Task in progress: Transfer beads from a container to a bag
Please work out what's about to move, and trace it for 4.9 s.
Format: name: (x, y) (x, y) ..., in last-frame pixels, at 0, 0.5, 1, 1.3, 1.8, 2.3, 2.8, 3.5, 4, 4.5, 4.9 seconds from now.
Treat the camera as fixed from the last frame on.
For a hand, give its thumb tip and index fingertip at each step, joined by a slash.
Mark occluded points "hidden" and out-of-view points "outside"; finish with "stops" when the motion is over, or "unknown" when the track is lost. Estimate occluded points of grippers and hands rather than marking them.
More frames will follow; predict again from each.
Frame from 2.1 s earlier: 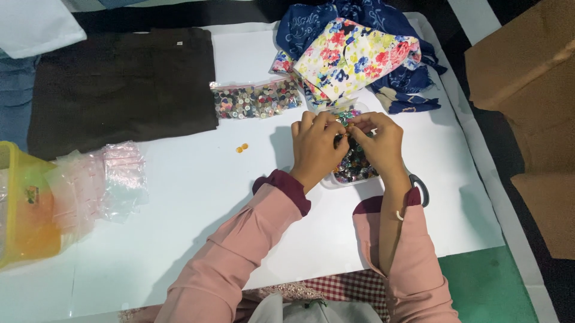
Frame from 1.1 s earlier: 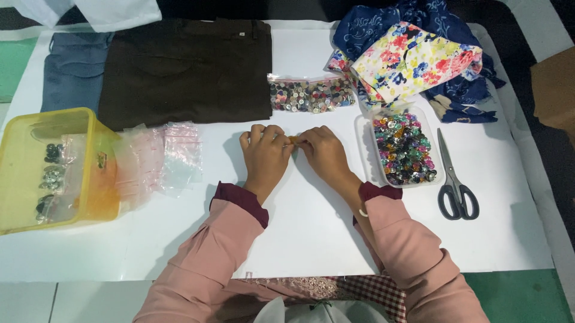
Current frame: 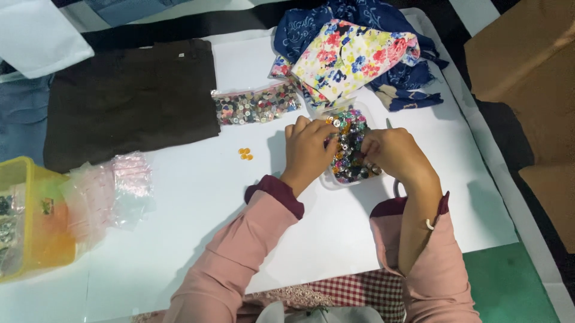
left hand: (334, 139)/(336, 133) (340, 137)/(339, 125) (340, 134)/(339, 129) (343, 129)/(341, 125) (342, 126)/(340, 121) (256, 156)/(250, 152) (245, 166)/(238, 160) (260, 158)/(251, 143) (324, 129)/(329, 123) (327, 122)/(329, 128) (331, 122)/(333, 124)
right hand: (371, 160)/(363, 152) (356, 125)/(352, 120) (354, 132)/(351, 125) (352, 133)/(351, 124) (353, 121)/(353, 114) (294, 144)/(292, 137) (258, 162)/(259, 156) (293, 139)/(290, 129) (339, 125)/(338, 118) (354, 115)/(348, 112) (352, 121)/(349, 116)

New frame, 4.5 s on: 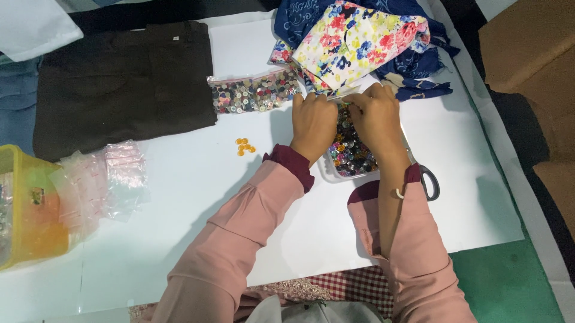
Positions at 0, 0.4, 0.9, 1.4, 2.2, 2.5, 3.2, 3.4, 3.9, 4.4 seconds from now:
left hand: (326, 113)/(328, 120) (330, 114)/(333, 116) (331, 113)/(334, 113) (335, 114)/(337, 108) (239, 163)/(232, 160) (240, 162)/(233, 157) (117, 213)/(99, 201) (112, 224)/(82, 203) (120, 227)/(88, 197) (119, 224)/(94, 205)
right hand: (354, 107)/(348, 103) (352, 112)/(349, 108) (350, 116)/(349, 112) (348, 115)/(352, 114) (260, 161)/(257, 157) (256, 158)/(255, 149) (174, 212)/(163, 210) (139, 214)/(123, 206) (130, 208)/(118, 200) (134, 197)/(105, 192)

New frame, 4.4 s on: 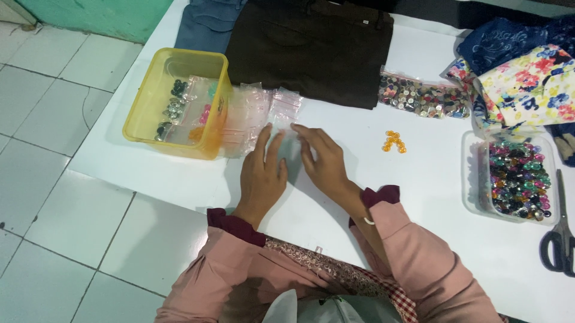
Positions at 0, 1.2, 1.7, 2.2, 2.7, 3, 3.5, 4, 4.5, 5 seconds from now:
small clear zip bag: (284, 131) (395, 133) (394, 148) (394, 149) (388, 140) (384, 137) (385, 136) (387, 139) (387, 134) (384, 132)
left hand: (280, 158)/(282, 133) (389, 130)/(382, 129) (396, 142)/(404, 137) (398, 165)/(409, 137) (391, 150)/(398, 127) (388, 149)/(394, 122) (395, 147)/(394, 121) (399, 151)/(402, 124) (399, 146)/(396, 117) (397, 143)/(392, 113)
right hand: (305, 142)/(294, 126) (414, 137)/(416, 125) (398, 143)/(395, 137) (401, 149)/(399, 141) (411, 136)/(410, 131) (405, 145)/(408, 135) (410, 133)/(413, 127) (404, 137)/(406, 128) (405, 141)/(405, 123) (410, 139)/(407, 133)

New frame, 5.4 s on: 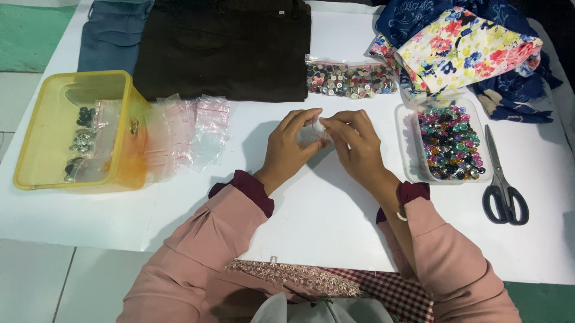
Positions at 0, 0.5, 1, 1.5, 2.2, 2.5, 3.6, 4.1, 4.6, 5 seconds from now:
small clear zip bag: (310, 132) (310, 129) (311, 129) (310, 127) (315, 130) (315, 129) (316, 130) (318, 132) (324, 128) (301, 131)
left hand: (325, 141)/(321, 110) (325, 139)/(317, 110) (325, 138)/(316, 108) (324, 138)/(315, 106) (327, 144)/(324, 109) (328, 139)/(320, 104) (327, 143)/(325, 105) (315, 137)/(324, 103) (314, 123)/(319, 120) (289, 129)/(292, 124)
right hand: (331, 126)/(321, 119) (341, 123)/(325, 113) (334, 133)/(328, 127) (340, 126)/(338, 125) (327, 129)/(322, 119) (336, 122)/(329, 113) (329, 128)/(322, 118) (323, 132)/(321, 130) (318, 135)/(324, 112) (288, 154)/(288, 148)

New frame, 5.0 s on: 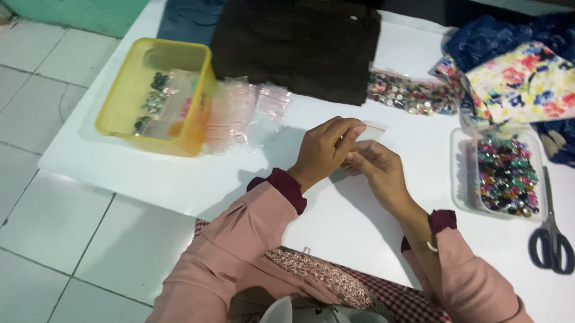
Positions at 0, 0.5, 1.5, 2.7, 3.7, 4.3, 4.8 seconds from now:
small clear zip bag: (367, 135) (250, 119) hidden hidden hidden hidden hidden
left hand: (360, 129)/(362, 125) (231, 114)/(229, 108) (151, 126)/(161, 126) (472, 181)/(483, 171) (494, 168)/(503, 162) (386, 146)/(390, 140) (390, 150)/(393, 135)
right hand: (345, 154)/(345, 148) (268, 126)/(271, 111) (171, 122)/(178, 125) (507, 169)/(515, 161) (527, 166)/(531, 163) (406, 154)/(406, 147) (420, 152)/(421, 140)

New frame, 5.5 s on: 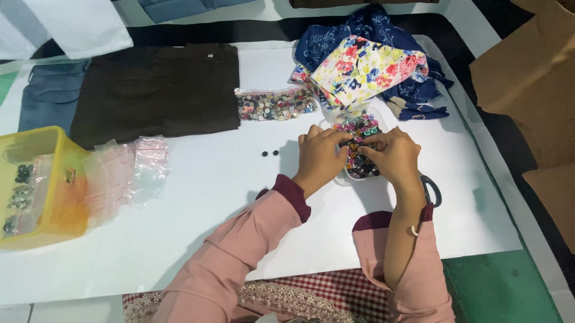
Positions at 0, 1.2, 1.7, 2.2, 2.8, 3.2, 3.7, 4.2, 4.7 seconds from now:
black bead: hidden (300, 137) (263, 161) (263, 161) (263, 161) (263, 161) (263, 161) hidden hidden
black bead: hidden hidden hidden hidden hidden hidden (346, 132) (263, 154) (264, 167)
black bead: hidden hidden hidden hidden hidden hidden hidden (295, 151) (285, 165)
left hand: (345, 147)/(350, 140) (298, 143)/(300, 137) (260, 166)/(263, 159) (311, 156)/(313, 149) (344, 140)/(348, 135) (348, 138)/(351, 136) (345, 134)/(346, 130) (259, 158)/(259, 155) (264, 170)/(263, 164)
right hand: (362, 149)/(365, 144) (343, 131)/(342, 126) (283, 162)/(284, 158) (360, 133)/(354, 130) (358, 144)/(357, 137) (358, 143)/(358, 138) (361, 137)/(360, 133) (300, 156)/(300, 150) (291, 167)/(290, 164)

